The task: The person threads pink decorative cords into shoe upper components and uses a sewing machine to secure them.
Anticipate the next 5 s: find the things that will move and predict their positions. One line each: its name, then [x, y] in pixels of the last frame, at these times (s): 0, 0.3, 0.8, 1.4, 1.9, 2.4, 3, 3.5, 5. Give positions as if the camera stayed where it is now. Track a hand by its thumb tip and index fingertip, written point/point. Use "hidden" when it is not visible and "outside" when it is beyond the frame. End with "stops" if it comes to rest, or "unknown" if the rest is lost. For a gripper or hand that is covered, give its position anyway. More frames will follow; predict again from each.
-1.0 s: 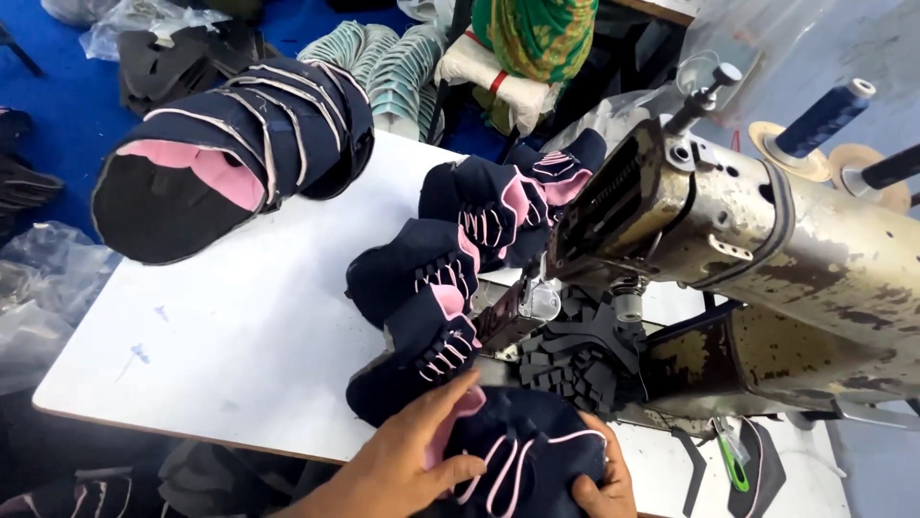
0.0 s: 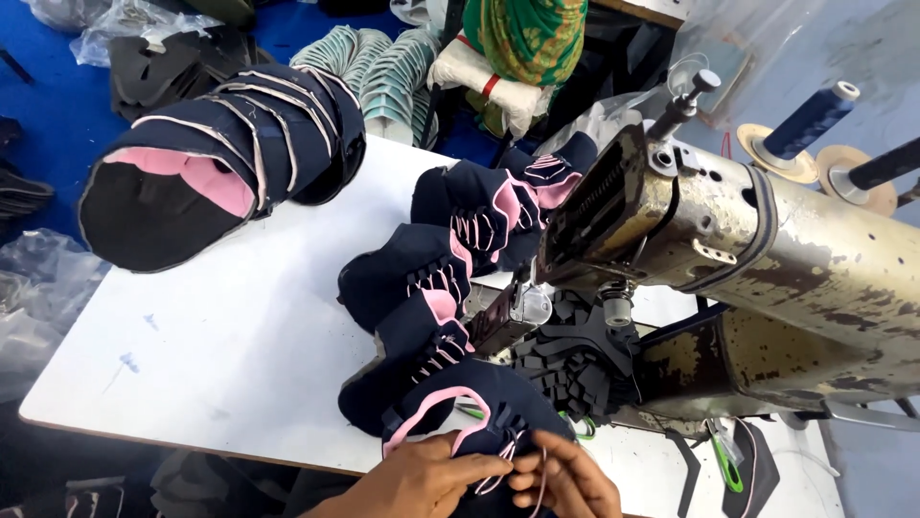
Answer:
navy shoe upper with pink lining: [482, 429] [485, 430] [488, 425] [528, 417] [520, 427] [519, 412] [515, 396] [512, 391] [487, 401]
pink cord: [515, 458] [515, 461] [516, 442] [505, 434] [530, 456] [520, 434] [518, 425] [520, 428] [544, 440]
left hand: [466, 485]/[505, 461] [461, 502]/[507, 464] [473, 483]/[517, 442] [486, 443]/[507, 389] [511, 439]/[504, 408] [503, 412]/[491, 388] [505, 405]/[484, 380] [504, 404]/[485, 383] [489, 439]/[498, 419]
right hand: [562, 465]/[546, 436] [551, 468]/[549, 434] [562, 414]/[561, 406] [479, 498]/[469, 499] [623, 487]/[596, 478] [557, 460]/[558, 443] [555, 464]/[550, 444] [542, 467]/[538, 443] [682, 427]/[672, 416]

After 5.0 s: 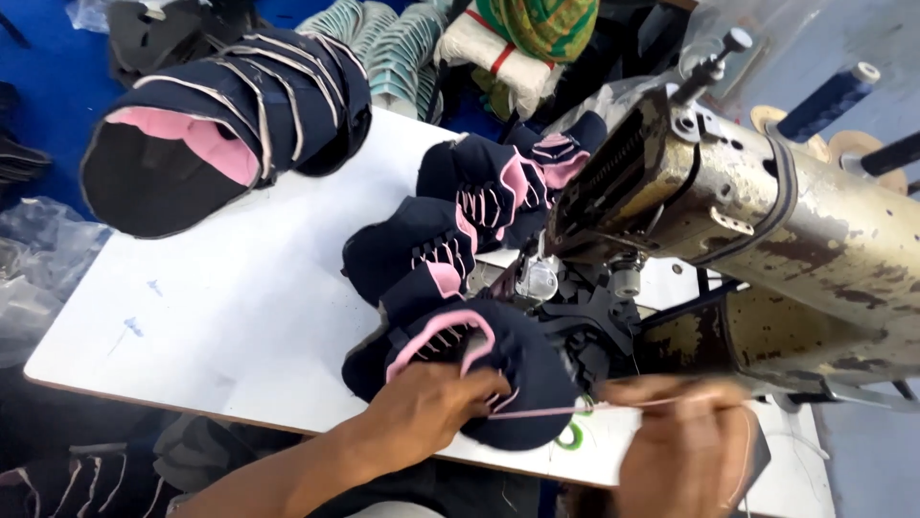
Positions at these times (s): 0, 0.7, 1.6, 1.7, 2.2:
navy shoe upper with pink lining: [489, 374] [492, 396] [492, 403] [498, 415] [518, 388]
pink cord: [546, 411] [525, 420] [520, 444] [542, 442] [496, 408]
left hand: [490, 411]/[499, 392] [492, 442]/[479, 435] [492, 461]/[492, 460] [496, 465]/[493, 462] [496, 393]/[497, 370]
right hand: [685, 401]/[676, 390] [573, 407]/[578, 390] [543, 398]/[546, 384] [581, 378]/[574, 371] [478, 494]/[481, 461]

